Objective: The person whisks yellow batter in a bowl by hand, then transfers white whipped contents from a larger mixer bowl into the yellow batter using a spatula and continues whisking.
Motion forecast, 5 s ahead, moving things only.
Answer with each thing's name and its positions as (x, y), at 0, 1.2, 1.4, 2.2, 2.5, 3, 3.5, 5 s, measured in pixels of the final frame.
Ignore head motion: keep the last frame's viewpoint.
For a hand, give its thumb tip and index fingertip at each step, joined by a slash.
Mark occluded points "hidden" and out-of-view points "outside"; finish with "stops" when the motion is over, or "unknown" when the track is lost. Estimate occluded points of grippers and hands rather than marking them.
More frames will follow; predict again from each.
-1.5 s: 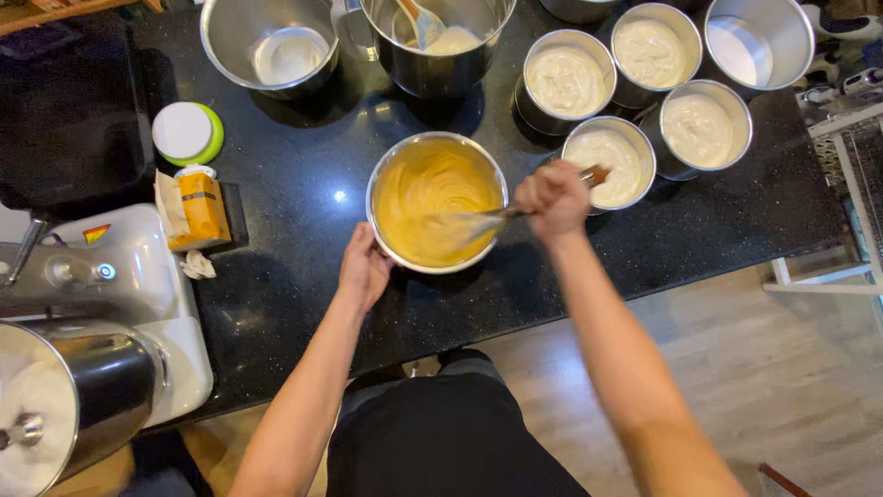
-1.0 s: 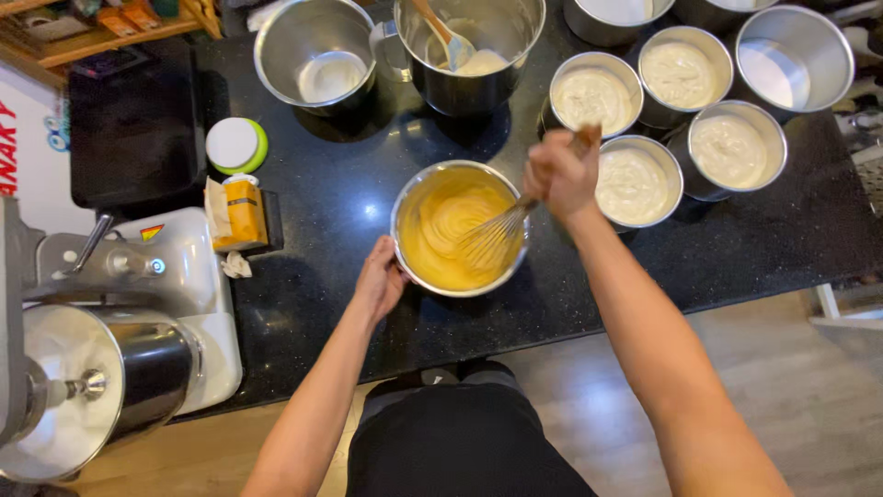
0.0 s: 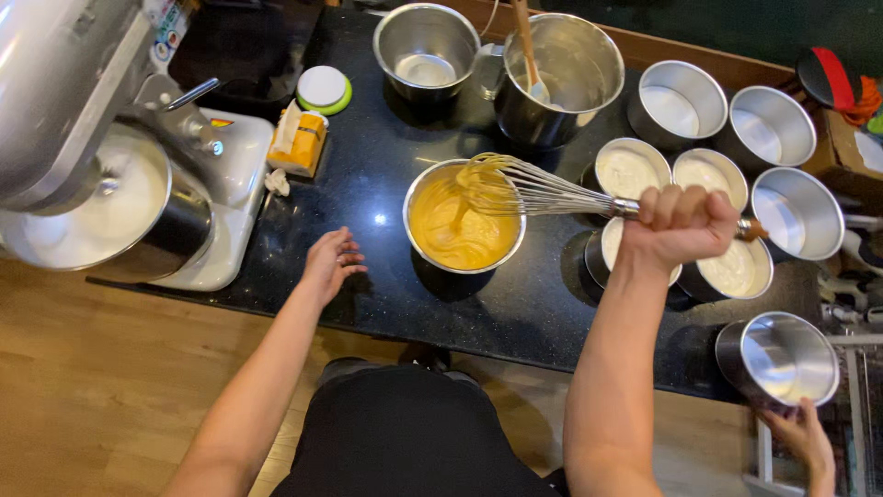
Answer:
hand whisk with wooden-tipped handle: (607, 206) (454, 210) stops
large steel mixer bowl of whipped whites: (108, 204) (108, 204) (108, 204) (125, 205) (124, 203) (130, 207) (138, 210) (138, 210)
silver tilting stand mixer head: (62, 90) (62, 90) (62, 90) (62, 90) (62, 90) (62, 90) (26, 92) hidden
left hand: (343, 230)/(351, 237) outside (27, 228)/outside (107, 254)/outside (107, 254)/outside (110, 257)/outside (5, 194)/outside unknown
right hand: (721, 197)/(701, 225) (243, 133)/(250, 144) (246, 112)/(255, 119) (211, 128)/(218, 116) (210, 122)/(219, 114) (207, 116)/(220, 114) (198, 90)/(195, 79) (74, 137)/(99, 131)

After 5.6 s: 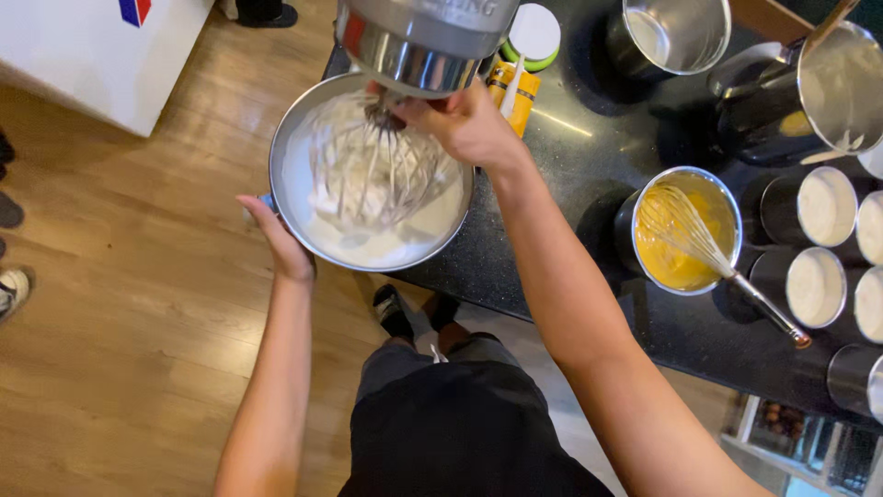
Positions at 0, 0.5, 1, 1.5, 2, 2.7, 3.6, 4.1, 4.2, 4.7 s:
large steel mixer bowl of whipped whites: (371, 173) (387, 201) (498, 279) (577, 270) (577, 250) (579, 263) (588, 245) (586, 220) (581, 213) (580, 213)
wire mixer whisk attachment: (375, 155) (434, 217) (617, 343) (687, 331) (613, 265) (578, 263) (643, 267) (816, 280) (831, 284) (725, 293)
left hand: (244, 197)/(295, 162) (280, 161)/(289, 131) (427, 250)/(426, 227) (536, 232)/(554, 211) (553, 188)/(563, 178) (577, 179)/(582, 175) (570, 185)/(577, 171) (547, 166)/(556, 156) (538, 160)/(548, 155) (529, 183)/(552, 169)
right hand: (395, 109)/(382, 84) (420, 216)/(424, 195) (588, 326)/(598, 299) (654, 308)/(673, 294) (623, 244)/(623, 263) (591, 256)/(592, 280) (653, 295)/(684, 326) (804, 327)/(821, 374) (807, 332)/(814, 376) (742, 329)/(727, 346)

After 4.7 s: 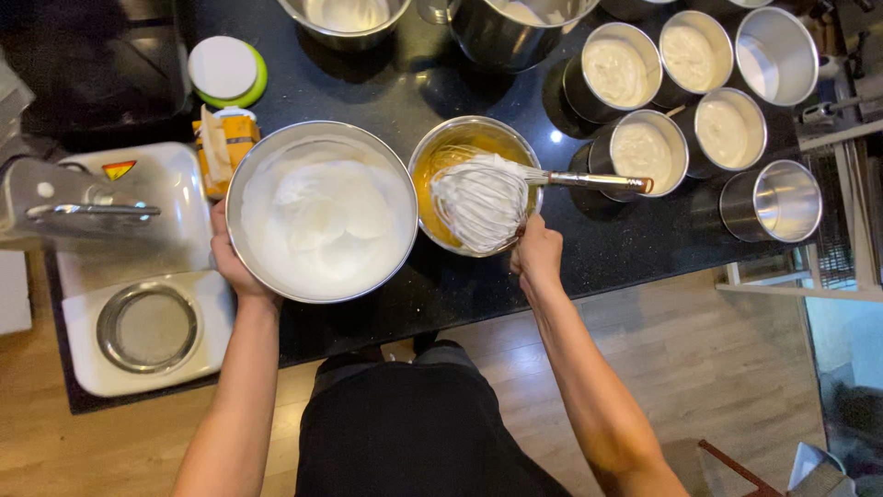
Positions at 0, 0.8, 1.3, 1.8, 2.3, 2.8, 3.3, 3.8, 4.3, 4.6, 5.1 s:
large steel mixer bowl of whipped whites: (322, 211) (314, 195) (326, 184) (330, 173) (327, 170) (325, 167) (326, 164) (322, 158) (329, 167) (319, 156) (309, 159)
wire mixer whisk attachment: (483, 202) (497, 242) (524, 243) (539, 239) (544, 206) (526, 239) (531, 248) (536, 230) outside outside outside
left hand: (227, 229)/(243, 200) (209, 192)/(237, 168) (217, 188)/(242, 166) (222, 195)/(248, 165) (219, 188)/(245, 162) (218, 181)/(248, 154) (218, 176)/(248, 149) (214, 175)/(240, 149) (229, 180)/(254, 161) (234, 178)/(246, 159) (227, 181)/(239, 161)
right hand: (535, 215)/(528, 241) (542, 260)/(530, 281) (556, 262)/(544, 284) (564, 257)/(560, 281) (578, 221)/(580, 257) (562, 251)/(559, 282) (562, 259)/(554, 285) (572, 243)/(558, 270) outside/(590, 10) outside outside

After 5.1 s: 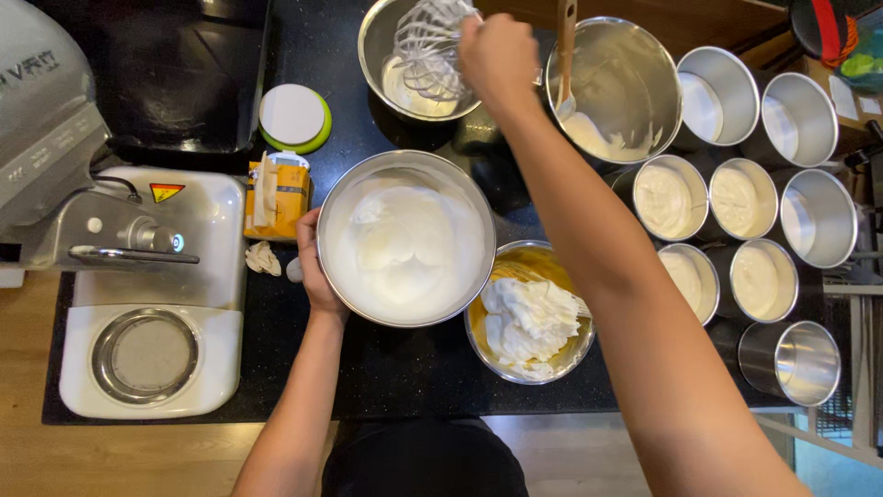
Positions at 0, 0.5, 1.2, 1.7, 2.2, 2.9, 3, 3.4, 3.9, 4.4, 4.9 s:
hand whisk with wooden-tipped handle: (579, 306) (579, 306) (561, 289) (613, 310) (632, 317) (589, 329) (602, 337) (605, 307) (614, 292) (633, 306) (644, 323)
small steel bowl of yellow batter: (530, 312) (530, 312) (563, 343) (661, 395) (637, 392) (613, 372) (613, 382) (636, 374) (651, 384) (651, 394) (662, 391)
large steel mixer bowl of whipped whites: (406, 239) (422, 239) (496, 273) stops
wire mixer whisk attachment: (436, 50) (437, 88) hidden hidden hidden hidden hidden hidden hidden hidden hidden
left hand: (314, 232)/(329, 211) (303, 213)/(335, 199) (444, 328)/(461, 340) (487, 337)/(509, 345) (500, 341)/(516, 342) (473, 340)/(484, 342) (469, 343)/(479, 345) (489, 333)/(500, 338) (499, 346)/(510, 351) (499, 361)/(509, 366) (505, 354)/(516, 360)
right hand: (475, 18)/(490, 43) (519, 130)/(516, 143) (690, 303)/(673, 302) (759, 341)/(748, 361) (767, 342)/(743, 364) (718, 344)/(703, 369) (724, 339)/(715, 368) (735, 328)/(720, 352) (741, 311)/(736, 338) (748, 308)/(750, 334) (769, 319)/(772, 344)

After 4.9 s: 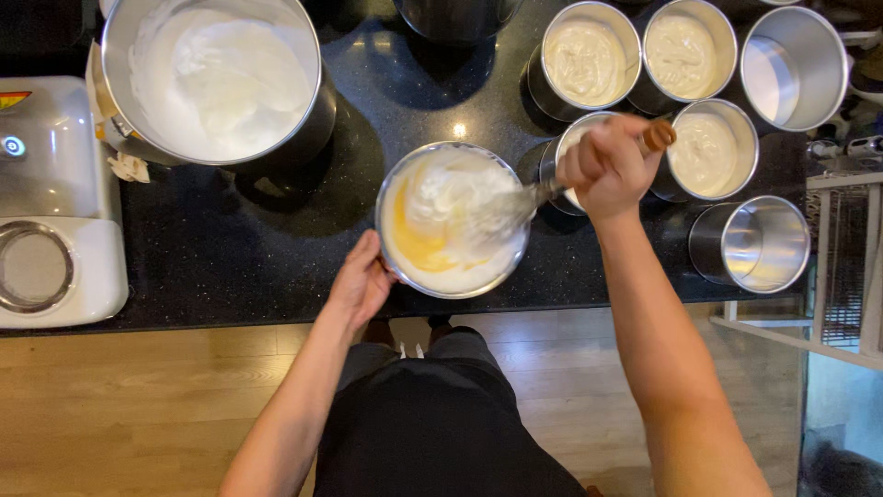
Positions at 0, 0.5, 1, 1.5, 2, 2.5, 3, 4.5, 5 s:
hand whisk with wooden-tipped handle: (544, 192) (540, 203) (533, 215) (505, 198) (510, 200) (516, 190) (521, 169) (560, 203) (556, 203)
small steel bowl of yellow batter: (453, 220) (444, 210) (435, 200) (433, 197) (454, 205) (468, 211) (468, 203) stops
left hand: (372, 232)/(386, 237) (364, 223)/(373, 233) (358, 219)/(368, 226) (358, 216)/(370, 225) (373, 225)/(385, 231) (388, 227)/(399, 231) (383, 216)/(394, 226) (373, 216)/(387, 217) (375, 218)/(386, 222)
right hand: (603, 133)/(616, 166) (600, 147)/(610, 178) (611, 158)/(614, 187) (582, 137)/(587, 170) (576, 155)/(585, 182) (592, 151)/(599, 178) (599, 133)/(599, 159) (666, 191)/(649, 220) (656, 197)/(639, 225)

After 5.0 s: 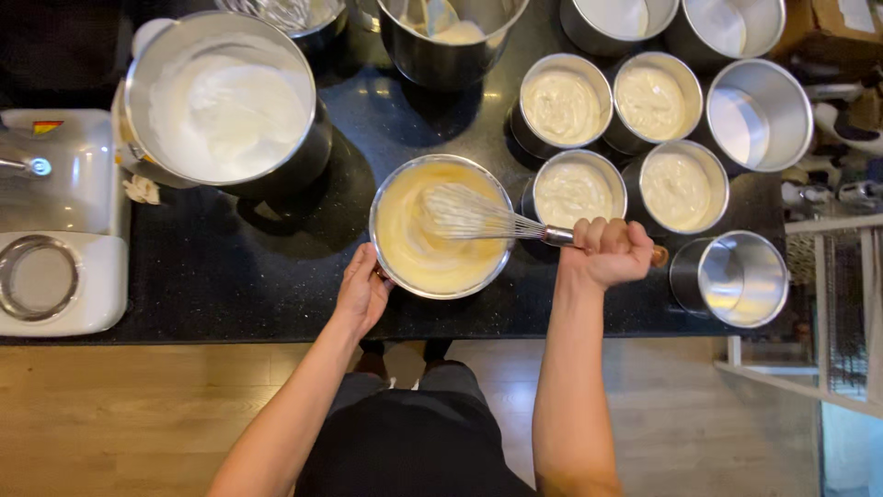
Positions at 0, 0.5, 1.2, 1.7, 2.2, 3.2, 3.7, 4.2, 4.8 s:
hand whisk with wooden-tipped handle: (541, 232) (541, 236) (514, 230) (493, 225) (499, 222) (498, 235) (486, 223) (492, 227) (540, 221)
small steel bowl of yellow batter: (441, 226) (444, 229) (435, 214) (428, 216) (429, 216) (423, 223) (414, 220) (429, 225) (457, 230)
left hand: (370, 246)/(380, 250) (370, 246)/(380, 250) (362, 239)/(373, 239) (357, 237)/(367, 241) (356, 233)/(369, 236) (351, 236)/(365, 239) (341, 235)/(355, 240) (356, 234)/(365, 244) (380, 240)/(391, 249)
right hand: (635, 226)/(621, 253) (640, 230)/(626, 257) (585, 177)/(584, 207) (545, 172)/(561, 199) (553, 173)/(568, 198) (557, 179)/(566, 207) (533, 167)/(550, 192) (545, 168)/(564, 192) (580, 178)/(601, 201)

